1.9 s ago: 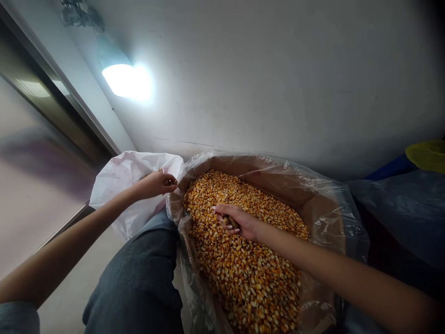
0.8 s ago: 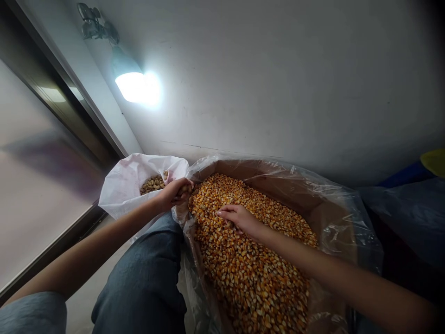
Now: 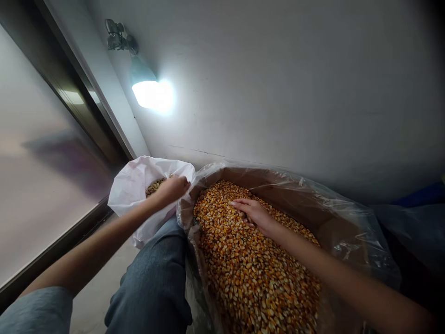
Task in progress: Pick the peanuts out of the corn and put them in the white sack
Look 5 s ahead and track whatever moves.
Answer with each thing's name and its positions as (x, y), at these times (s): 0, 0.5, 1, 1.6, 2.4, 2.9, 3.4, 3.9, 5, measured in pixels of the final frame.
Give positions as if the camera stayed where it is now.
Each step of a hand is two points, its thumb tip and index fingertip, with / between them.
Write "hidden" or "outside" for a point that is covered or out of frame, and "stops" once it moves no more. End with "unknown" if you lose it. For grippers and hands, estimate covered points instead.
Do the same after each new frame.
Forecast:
handful of peanuts: hidden hidden hidden hidden (209, 183) (203, 188) (206, 190) stops
left hand: (189, 185)/(185, 188) (153, 162)/(155, 157) unknown
right hand: (231, 204)/(231, 206) (177, 157)/(177, 152) (219, 194)/(214, 191) (216, 187)/(211, 186) (223, 189)/(222, 188) (223, 185)/(225, 185) (261, 177)/(257, 182) (249, 194)/(251, 195) (251, 192)/(251, 192)

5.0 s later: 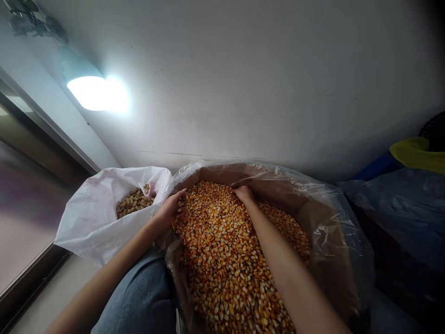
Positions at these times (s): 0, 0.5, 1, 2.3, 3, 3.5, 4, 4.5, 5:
handful of peanuts: (180, 203) (178, 205) (179, 205) (189, 185) (167, 193) (173, 195) hidden hidden hidden
left hand: (186, 190)/(186, 199) (184, 191)/(184, 200) (185, 192)/(185, 201) (198, 188)/(197, 187) (168, 182)/(171, 186) (173, 185)/(176, 186) (185, 192)/(189, 191) (192, 203)/(194, 203) (197, 203)/(195, 202)
right hand: (232, 189)/(233, 189) (235, 189)/(237, 192) (223, 186)/(225, 189) (211, 174)/(213, 181) (207, 177)/(202, 184) (189, 195)/(189, 195) (204, 212)/(200, 214) (213, 200)/(213, 200) (206, 197)/(208, 195)

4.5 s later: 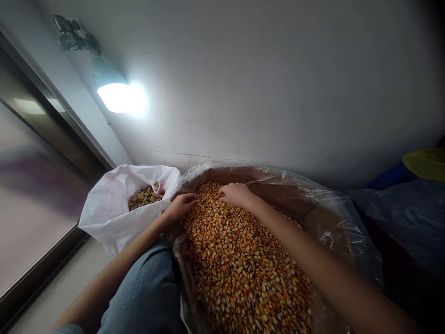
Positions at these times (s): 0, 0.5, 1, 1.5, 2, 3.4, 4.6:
handful of peanuts: hidden hidden hidden (194, 195) (189, 193) (184, 188) (189, 196)
left hand: (200, 200)/(201, 201) (204, 201)/(202, 200) (206, 199)/(205, 199) (200, 189)/(202, 190) (192, 181)/(191, 191) (188, 181)/(190, 184) (189, 185)/(193, 188)
right hand: (220, 199)/(220, 199) (214, 195)/(215, 194) (215, 195)/(214, 197) (221, 190)/(215, 190) (214, 202)/(221, 206) (211, 187)/(213, 196) (195, 203)/(194, 201)

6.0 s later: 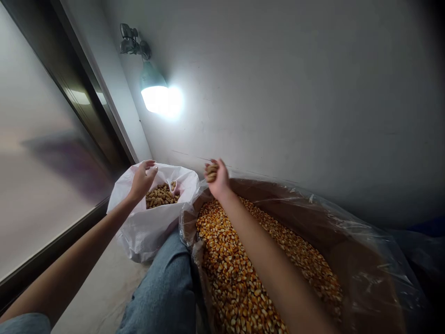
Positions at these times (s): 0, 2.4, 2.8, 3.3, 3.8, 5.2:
handful of peanuts: hidden hidden hidden hidden (247, 241) (266, 226)
right hand: (218, 162)/(209, 164) (283, 260)/(271, 255) (287, 262)/(273, 256) (279, 258)/(267, 248) (246, 249)/(241, 242) (266, 220)/(259, 221)

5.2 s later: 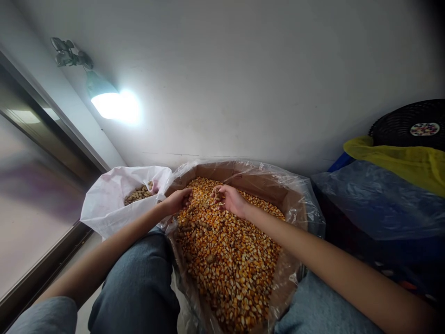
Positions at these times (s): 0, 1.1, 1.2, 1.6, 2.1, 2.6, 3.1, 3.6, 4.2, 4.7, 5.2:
handful of peanuts: (219, 195) (221, 199) (221, 199) (206, 222) (206, 215) (215, 212) (216, 211) (217, 209) (205, 197) hidden hidden
small handful of peanuts: (186, 199) (184, 193) (184, 194) (183, 199) (182, 207) (181, 204) (187, 210) (193, 216) hidden hidden hidden
left hand: (194, 190)/(191, 198) (188, 186)/(186, 191) (188, 185)/(188, 192) (192, 213)/(185, 214) (193, 204)/(188, 209) (190, 194)/(187, 200) (195, 231)/(197, 220) (199, 225)/(199, 218) (128, 179)/(124, 171) (128, 190)/(131, 183) (182, 222)/(182, 225)
right hand: (218, 191)/(214, 193) (217, 186)/(213, 194) (216, 186)/(214, 196) (205, 230)/(209, 226) (203, 218)/(205, 219) (205, 202)/(207, 212) (205, 235)/(201, 233) (209, 202)/(206, 204) (196, 186)/(198, 193) (169, 183)/(169, 185) (189, 229)/(190, 228)

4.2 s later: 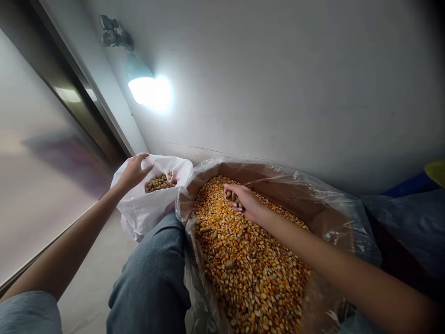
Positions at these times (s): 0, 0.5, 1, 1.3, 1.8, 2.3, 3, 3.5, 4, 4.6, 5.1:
handful of peanuts: hidden hidden (214, 224) (213, 218) (225, 214) hidden hidden (233, 226) (227, 211) (221, 196) hidden
small handful of peanuts: hidden hidden hidden hidden hidden hidden hidden (203, 210) (199, 210) (189, 190) hidden
left hand: (154, 165)/(150, 156) (156, 178)/(158, 171) (202, 219)/(201, 221) (199, 214)/(201, 214) (205, 216)/(206, 218) (205, 229)/(202, 231) (210, 216)/(209, 221) (208, 217)/(203, 215) (201, 216)/(202, 215) (191, 182)/(193, 188) (207, 192)/(205, 196)
right hand: (224, 185)/(225, 192) (196, 176)/(194, 179) (211, 228)/(211, 226) (210, 223)/(209, 222) (227, 208)/(223, 211) (233, 266)/(230, 258) (209, 259)/(207, 255) (222, 210)/(226, 220) (204, 216)/(206, 214) (214, 187)/(213, 194) (211, 204)/(211, 204)

